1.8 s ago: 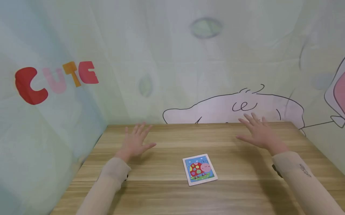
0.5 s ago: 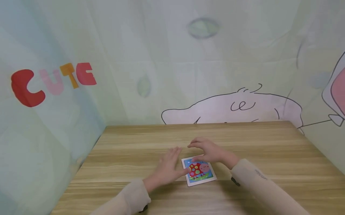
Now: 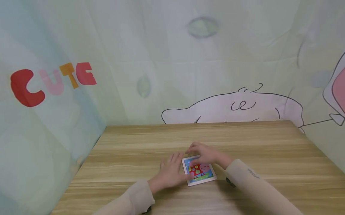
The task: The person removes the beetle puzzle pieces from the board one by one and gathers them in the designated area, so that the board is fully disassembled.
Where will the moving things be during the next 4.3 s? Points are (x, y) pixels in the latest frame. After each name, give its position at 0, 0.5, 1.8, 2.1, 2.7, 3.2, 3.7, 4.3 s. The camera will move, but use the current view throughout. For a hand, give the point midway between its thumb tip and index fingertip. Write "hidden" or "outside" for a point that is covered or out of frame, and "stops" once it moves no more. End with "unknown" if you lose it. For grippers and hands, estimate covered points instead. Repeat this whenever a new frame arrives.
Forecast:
blue corner puzzle piece with yellow tab: (188, 163) (188, 163) (191, 162) (191, 162) (191, 161) (191, 161) (201, 151) (217, 146)
right hand: (180, 159) (180, 162) (182, 162) (183, 162) (184, 160) (183, 158) (195, 148) (211, 142)

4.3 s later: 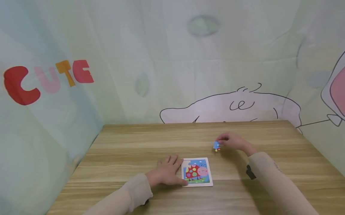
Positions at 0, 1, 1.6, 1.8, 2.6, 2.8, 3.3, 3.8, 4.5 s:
right hand: (210, 141) (213, 143) (212, 143) (209, 140) (188, 150) (186, 155) (183, 161) (184, 164) (185, 165)

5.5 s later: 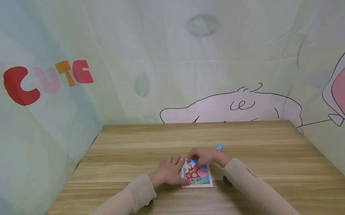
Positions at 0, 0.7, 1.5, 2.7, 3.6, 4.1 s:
right hand: (185, 165) (187, 164) (188, 163) (188, 162) stops

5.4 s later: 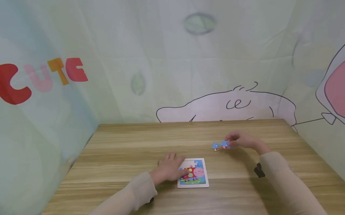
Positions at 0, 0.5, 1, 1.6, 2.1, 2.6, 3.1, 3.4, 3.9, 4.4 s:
left hand: (181, 163) (179, 168) (179, 169) (179, 169) (180, 169) (184, 169) (183, 170) (183, 169) stops
right hand: (219, 143) (221, 144) (222, 145) (223, 145) (223, 145) (209, 143) (196, 155) (192, 162) (189, 166) (190, 167)

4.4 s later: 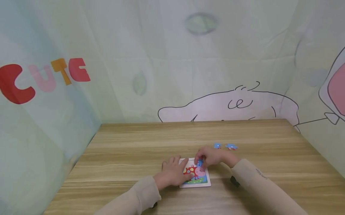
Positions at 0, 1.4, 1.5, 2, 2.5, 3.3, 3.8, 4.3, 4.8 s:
blue corner puzzle piece with pink tab: (200, 163) (201, 163) (201, 163) (204, 160) (219, 148) (244, 144) (244, 145) stops
left hand: (184, 166) (184, 167) (185, 167) (185, 167) (184, 166) (177, 166) (176, 168) stops
right hand: (192, 167) (192, 160) (193, 160) (196, 157) (212, 146) (235, 140) (236, 143) stops

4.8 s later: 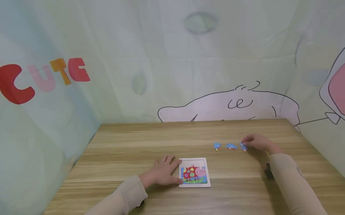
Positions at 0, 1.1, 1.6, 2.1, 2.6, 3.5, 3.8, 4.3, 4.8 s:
right hand: (236, 144) (212, 140) (192, 153) (181, 164) (180, 169) stops

